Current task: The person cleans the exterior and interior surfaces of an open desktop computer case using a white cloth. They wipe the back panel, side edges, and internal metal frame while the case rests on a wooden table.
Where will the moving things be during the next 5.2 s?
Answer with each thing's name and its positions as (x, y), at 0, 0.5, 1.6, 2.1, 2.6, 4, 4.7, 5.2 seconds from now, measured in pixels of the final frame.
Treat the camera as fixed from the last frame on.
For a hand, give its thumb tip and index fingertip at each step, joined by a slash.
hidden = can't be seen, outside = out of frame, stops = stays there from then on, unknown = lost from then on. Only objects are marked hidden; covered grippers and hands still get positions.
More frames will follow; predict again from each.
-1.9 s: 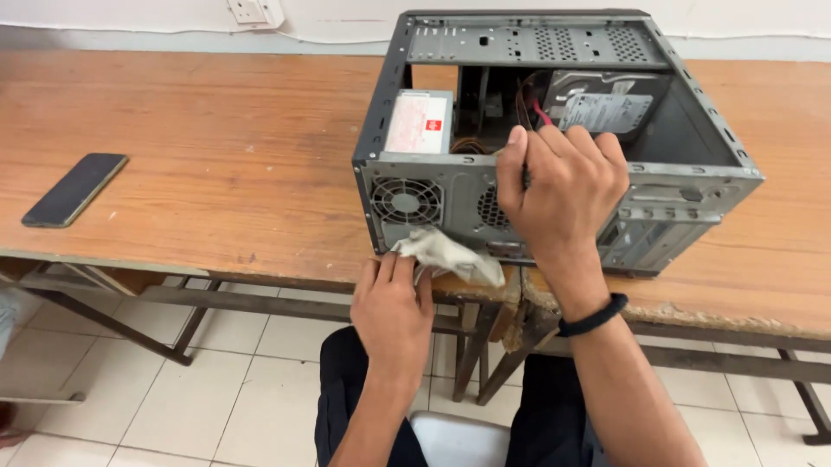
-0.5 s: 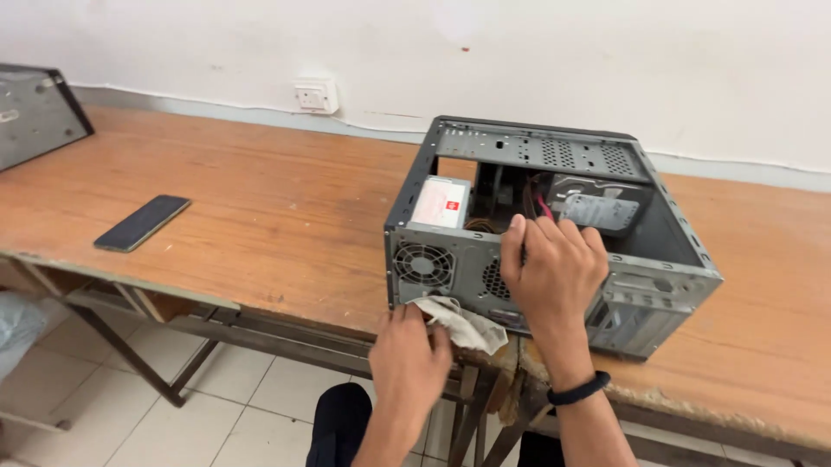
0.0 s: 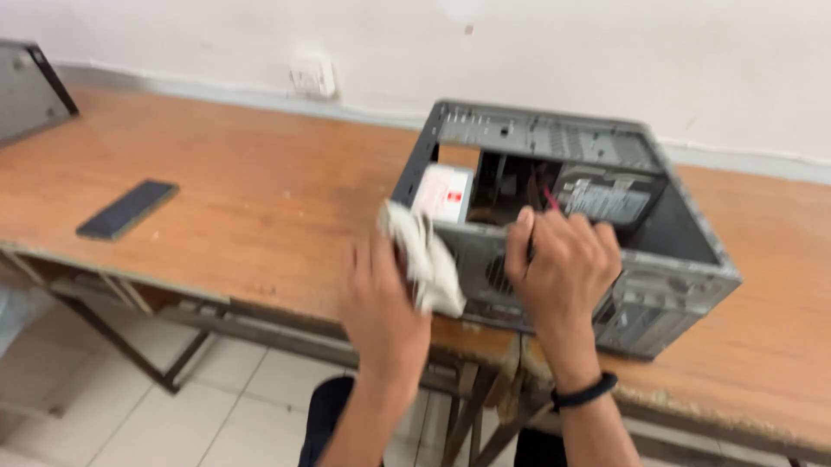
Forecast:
white cleaning cloth: (425, 259) (444, 320) (442, 277) (460, 320) (446, 339) (444, 335) (461, 386) (493, 358)
left hand: (417, 262)/(402, 251) (422, 307)/(404, 288) (440, 285)/(435, 271) (432, 288)/(427, 274) (430, 312)/(429, 298) (426, 306)/(423, 293) (452, 387)/(453, 373) (458, 298)/(473, 284)
right hand: (530, 210)/(539, 252) (528, 210)/(533, 251) (529, 206)/(536, 248) (531, 209)/(536, 252) (530, 209)/(536, 248) (526, 207)/(531, 244) (489, 411)/(512, 374) unknown

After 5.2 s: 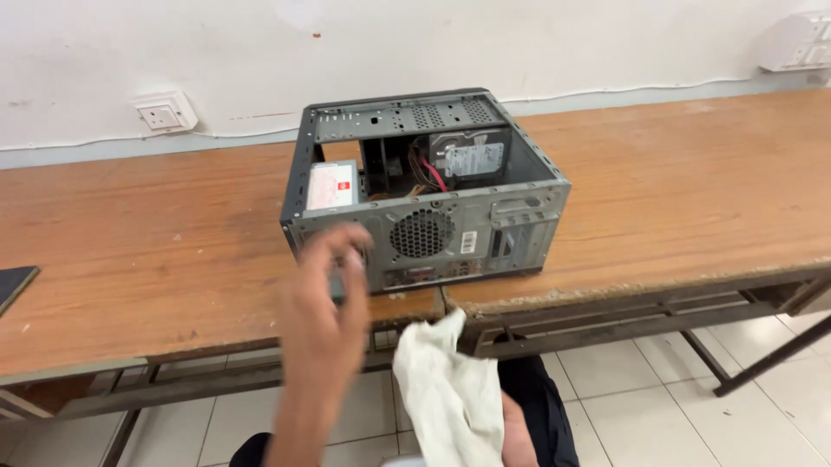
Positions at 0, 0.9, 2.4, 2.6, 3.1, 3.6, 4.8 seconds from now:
white cleaning cloth: (416, 310) (449, 259) (508, 164) (509, 172) (412, 205) (426, 177) (387, 180)
left hand: (361, 261)/(371, 247) (321, 200)/(333, 193) (312, 198)/(325, 199) (311, 200)/(324, 199) (309, 195)/(327, 202) (312, 196)/(329, 197) (319, 200)/(333, 197)

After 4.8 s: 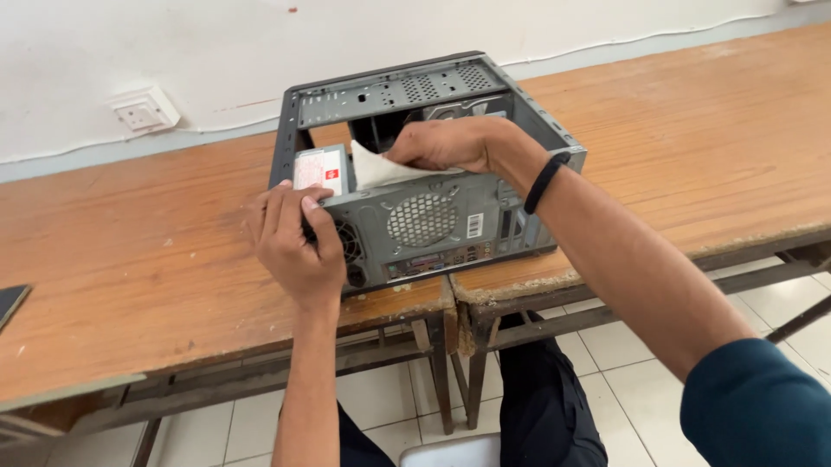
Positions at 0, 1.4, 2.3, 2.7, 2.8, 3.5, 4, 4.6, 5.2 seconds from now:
white cleaning cloth: (384, 170) (391, 197) (378, 188) (452, 107) (559, 133) (466, 289) (499, 276) (503, 269) (471, 274)
right hand: (383, 159)/(402, 184) (404, 187)/(407, 198) (380, 192)/(412, 210) (450, 96)/(453, 103) (436, 141)/(445, 137) (430, 308)/(445, 279) (471, 292)/(483, 267) (459, 285)/(467, 269) (474, 283)/(471, 271)

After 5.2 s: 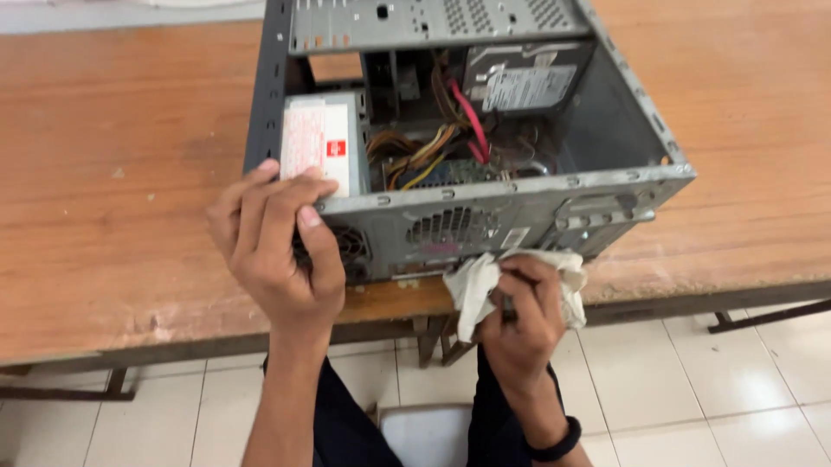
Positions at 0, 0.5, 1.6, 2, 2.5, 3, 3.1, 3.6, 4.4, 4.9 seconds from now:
white cleaning cloth: (500, 282) (510, 275) (657, 119) (546, 88) (535, 28) (555, 77) (592, 92) (604, 26) (640, 129) (666, 206)
left hand: (308, 209)/(327, 191) (311, 205)/(332, 188) (457, 175)/(443, 180) (458, 175)/(441, 187) (443, 187)/(437, 196) (432, 165)/(418, 192) (430, 165)/(417, 191) (451, 154)/(438, 178) (450, 148)/(436, 171) (457, 163)/(438, 179)
right hand: (500, 291)/(501, 280) (502, 277)/(496, 272) (667, 137)/(685, 102) (578, 41)/(580, 24) outside (593, 100)/(566, 106) (596, 154)/(567, 153) (610, 15)/(567, 11) (645, 77)/(598, 74) (679, 186)/(628, 159)

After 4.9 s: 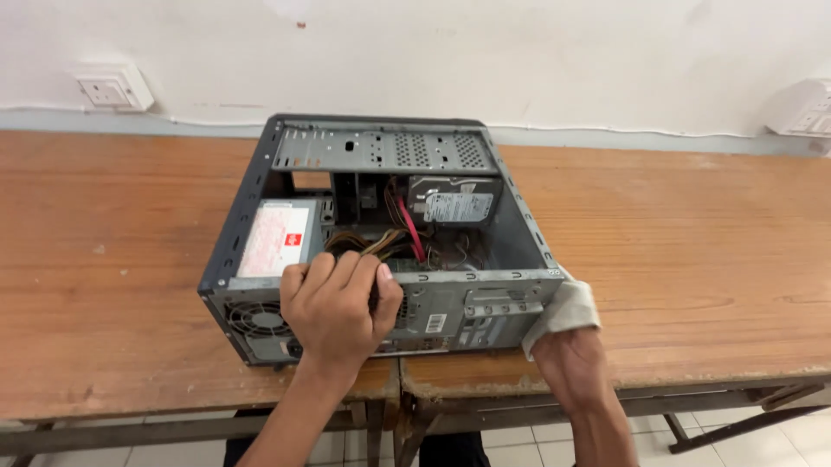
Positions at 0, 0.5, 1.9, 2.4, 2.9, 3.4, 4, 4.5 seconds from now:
white cleaning cloth: (566, 311) (558, 328) (568, 327) (560, 331) (559, 336) (536, 349) (577, 333) (559, 337)
right hand: (572, 296)/(537, 271) (572, 325)/(550, 303) (536, 284)/(551, 260) (571, 303)/(552, 288) (557, 324)/(543, 295) (519, 331)/(523, 327) (514, 347)/(522, 343) (529, 314)/(539, 310)

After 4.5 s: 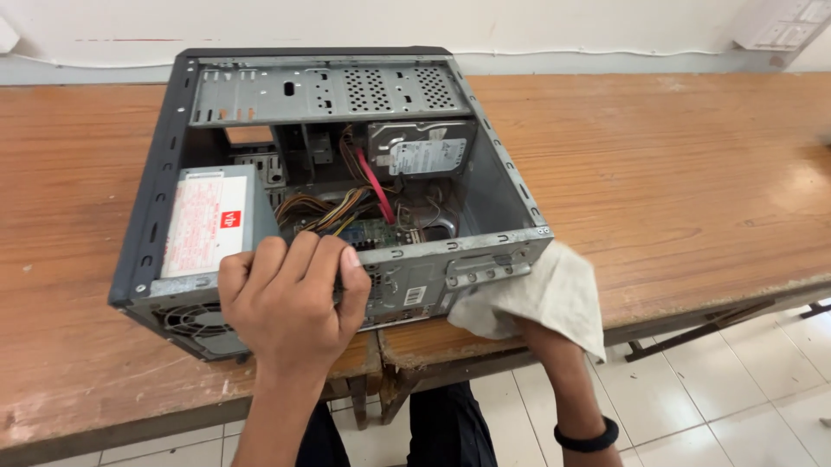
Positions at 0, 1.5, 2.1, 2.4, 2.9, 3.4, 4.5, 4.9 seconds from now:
white cleaning cloth: (543, 296) (527, 149) (524, 137) (542, 199) (516, 148) (488, 93) (479, 86) (451, 74)
left hand: (343, 243)/(333, 258) (353, 258)/(344, 274) (354, 261)/(345, 275) (357, 260)/(346, 277) (350, 260)/(342, 274) (354, 263)/(346, 279) (367, 269)/(358, 284) (362, 272)/(353, 281)
right hand: (511, 275)/(520, 269) (529, 172)/(504, 164) (532, 145)/(492, 139) (534, 232)/(501, 228) (536, 221)/(505, 211) (486, 112)/(476, 86) (461, 88)/(458, 66) (431, 93)/(426, 82)

